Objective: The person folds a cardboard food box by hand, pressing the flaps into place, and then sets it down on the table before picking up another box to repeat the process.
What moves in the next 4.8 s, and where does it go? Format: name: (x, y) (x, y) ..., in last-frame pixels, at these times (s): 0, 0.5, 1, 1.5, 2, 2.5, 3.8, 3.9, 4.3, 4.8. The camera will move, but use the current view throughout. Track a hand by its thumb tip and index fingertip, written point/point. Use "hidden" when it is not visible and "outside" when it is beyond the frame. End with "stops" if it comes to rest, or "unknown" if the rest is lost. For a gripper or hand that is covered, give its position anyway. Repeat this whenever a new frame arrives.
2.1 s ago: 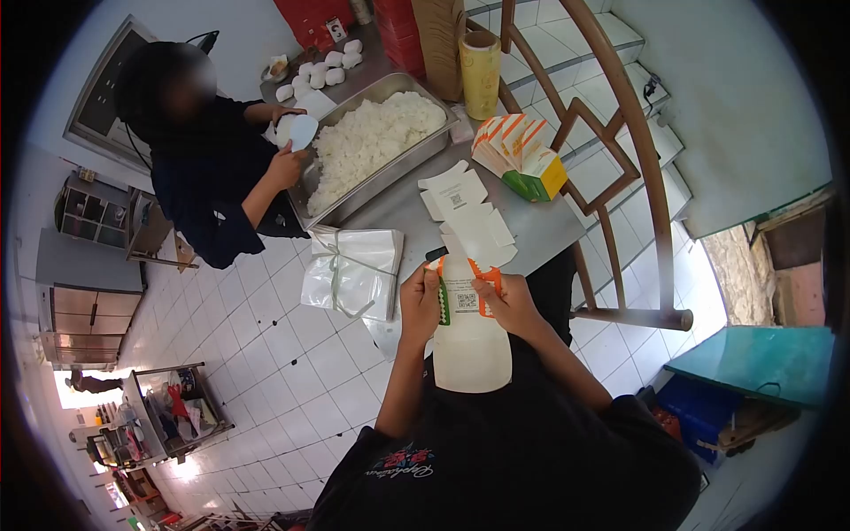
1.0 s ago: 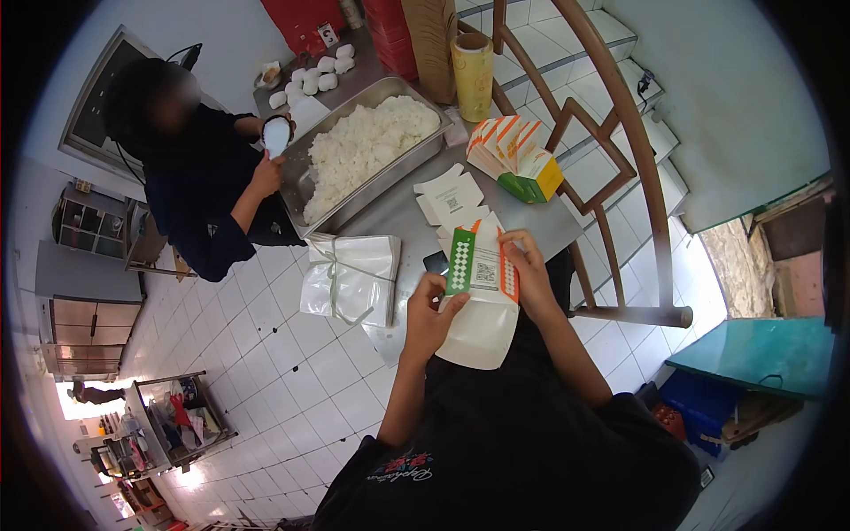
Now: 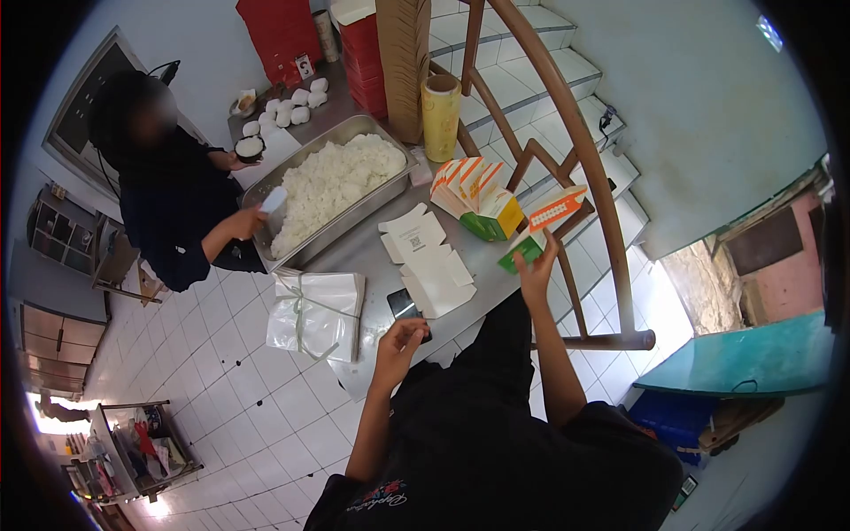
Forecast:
printed cardboard food box: (542, 228) (475, 205) (479, 202) (475, 203) (471, 199) (465, 200) (487, 212) stops
right hand: (519, 250)/(546, 226) (482, 221)/(481, 185) (481, 220)/(488, 187) (475, 226)/(483, 188) (469, 219)/(472, 182) (457, 210)/(466, 181) (477, 274)/(482, 270) (479, 276)/(484, 271) (479, 281)/(484, 278) (465, 283)/(469, 280)

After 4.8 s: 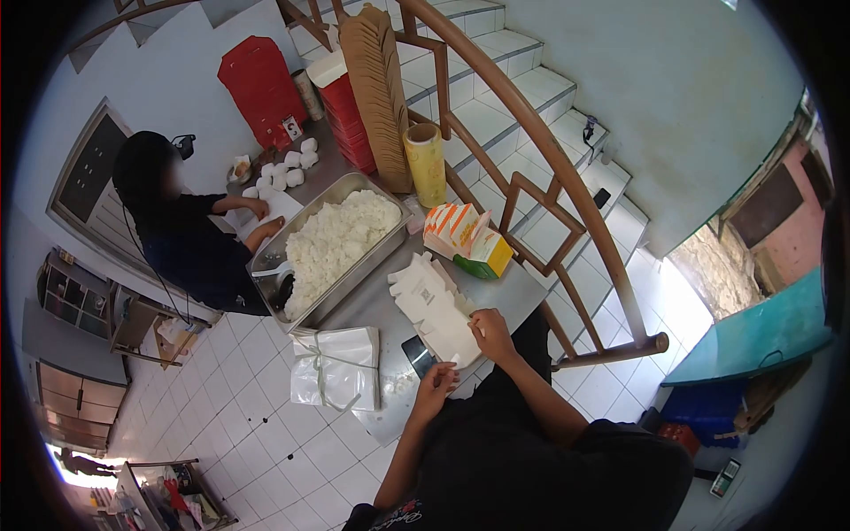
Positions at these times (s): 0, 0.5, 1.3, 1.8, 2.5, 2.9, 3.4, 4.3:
printed cardboard food box: (437, 311) (422, 355) (422, 333) (398, 291) (419, 280) (419, 299) (403, 308) (392, 309)
left hand: (451, 368)/(455, 360) (463, 360)/(467, 353) (480, 365)/(469, 354) (474, 366)/(462, 355) (459, 368)/(452, 363) (447, 363)/(449, 362) (457, 369)/(453, 365) (450, 367)/(446, 363)
right hand: (471, 322)/(475, 319) (493, 370)/(491, 366) (485, 361)/(484, 360) (472, 357)/(476, 355) (463, 354)/(467, 354) (462, 363)/(465, 361) (460, 369)/(461, 366) (457, 368)/(456, 364)

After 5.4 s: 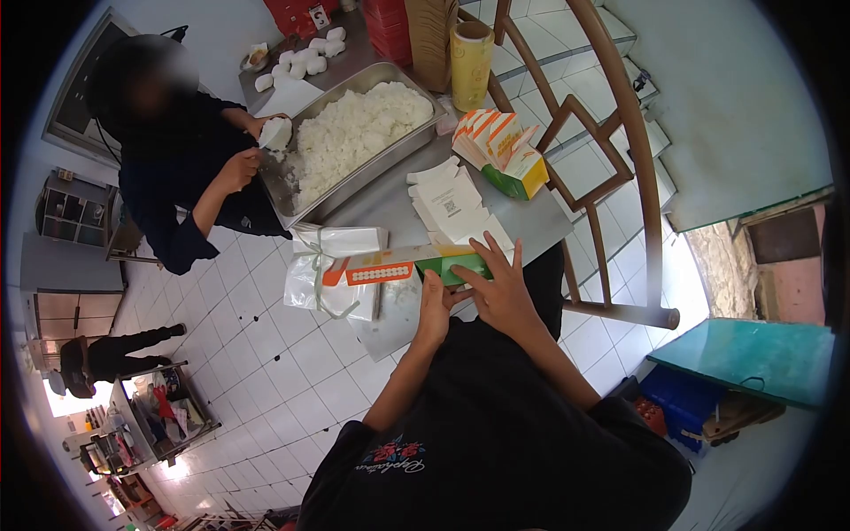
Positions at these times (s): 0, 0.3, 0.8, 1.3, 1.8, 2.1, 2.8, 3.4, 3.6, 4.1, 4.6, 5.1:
printed cardboard food box: (409, 264) (417, 242) (430, 272) (423, 311) (425, 322) (411, 300) (418, 277) (430, 270) (446, 258) (470, 282) (459, 295) (448, 299)
left hand: (426, 267)/(451, 249) (421, 267)/(454, 253) (425, 266)/(441, 270) (466, 303)/(462, 287) (457, 319)/(452, 302) (459, 309)/(454, 291) (471, 294)/(467, 274) (456, 289)/(452, 270) (408, 268)/(423, 264) (448, 281)/(445, 275) (463, 291)/(453, 275) (459, 294)/(455, 280)
right hand: (474, 282)/(460, 268) (465, 286)/(457, 273) (483, 283)/(473, 276) (486, 272)/(476, 264) (481, 277)/(473, 269) (472, 290)/(465, 279) (445, 325)/(432, 318) (458, 306)/(438, 296) (474, 290)/(455, 277) (481, 273)/(476, 261) (470, 291)/(466, 278) (472, 296)/(470, 279)

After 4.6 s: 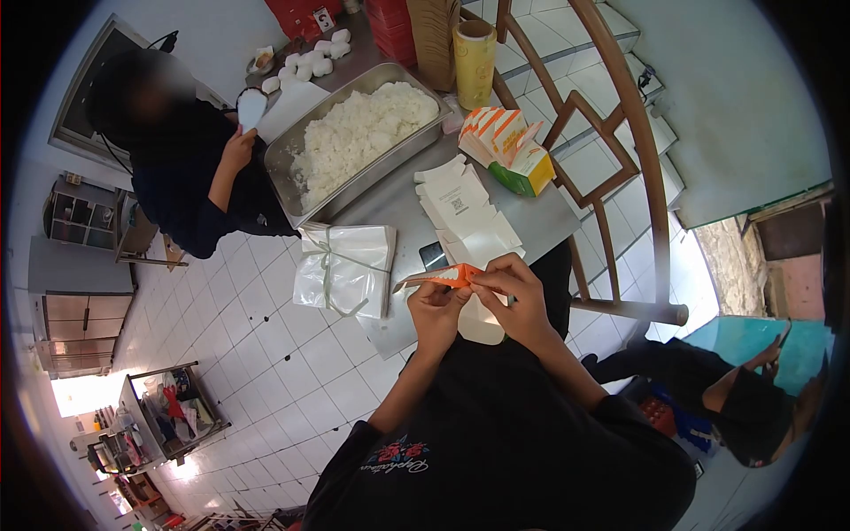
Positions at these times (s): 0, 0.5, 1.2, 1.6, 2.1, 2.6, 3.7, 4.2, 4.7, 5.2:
printed cardboard food box: (465, 289) (455, 294) (432, 276) (413, 285) (422, 285) (426, 279) (441, 273) (446, 271) (420, 272) (406, 279)
left hand: (469, 286)/(460, 270) (465, 288)/(461, 275) (456, 284)/(441, 269) (445, 288)/(436, 277) (460, 293)/(448, 274) (451, 292)/(451, 280) (493, 313)/(494, 308) (452, 266)/(465, 256) (461, 269)/(463, 261) (468, 276)/(463, 267)
right hand: (475, 286)/(472, 273) (478, 290)/(475, 273) (477, 288)/(470, 282) (464, 307)/(463, 298) (478, 293)/(474, 285) (463, 311)/(471, 301) (495, 274)/(496, 265) (487, 299)/(488, 288) (482, 290)/(483, 279) (478, 284)/(476, 271)

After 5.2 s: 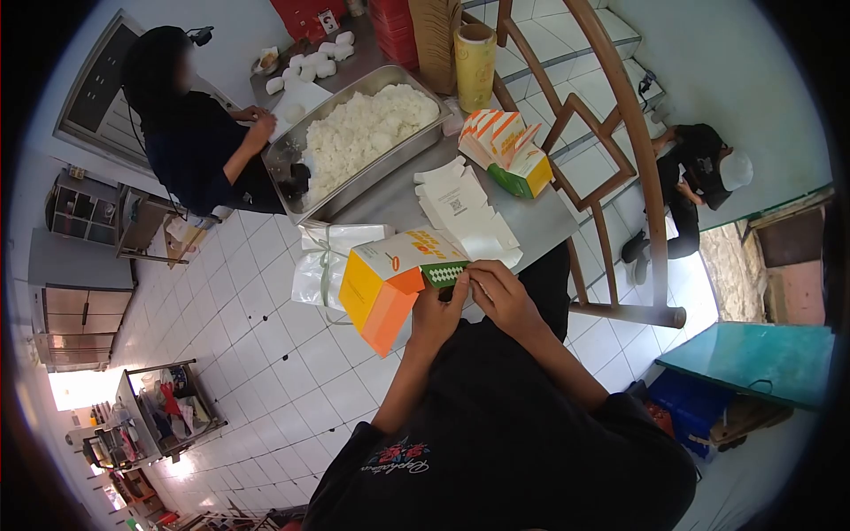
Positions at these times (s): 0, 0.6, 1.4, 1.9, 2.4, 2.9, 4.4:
printed cardboard food box: (402, 275) (401, 288) (397, 264) (392, 281) (393, 261) (411, 230) (447, 280)
right hand: (473, 281)/(471, 268) (484, 265)/(483, 255) (484, 275)/(482, 266) (475, 284)/(472, 276) (471, 284)/(468, 276) (465, 285)/(473, 278) (482, 285)/(479, 275)

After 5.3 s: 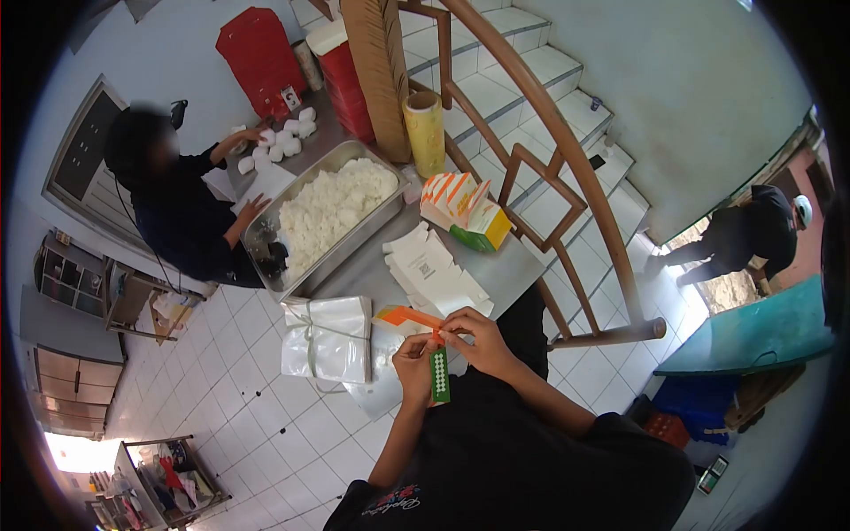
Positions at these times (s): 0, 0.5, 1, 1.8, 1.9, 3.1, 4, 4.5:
printed cardboard food box: (425, 340) (423, 342) (415, 329) (420, 322) (420, 327) (429, 325) (420, 327) (408, 324)
left hand: (434, 335)/(433, 333) (432, 333)/(428, 331) (432, 332)/(428, 325) (437, 325)/(436, 312) (439, 324)/(436, 311) (429, 326)/(429, 313) (443, 332)/(438, 321) (435, 325)/(434, 319)
right hand: (444, 336)/(443, 329) (441, 337)/(439, 329) (442, 335)/(441, 325) (434, 334)/(425, 322) (433, 335)/(427, 323) (450, 329)/(443, 322) (451, 325)/(447, 320) (444, 335)/(434, 328)

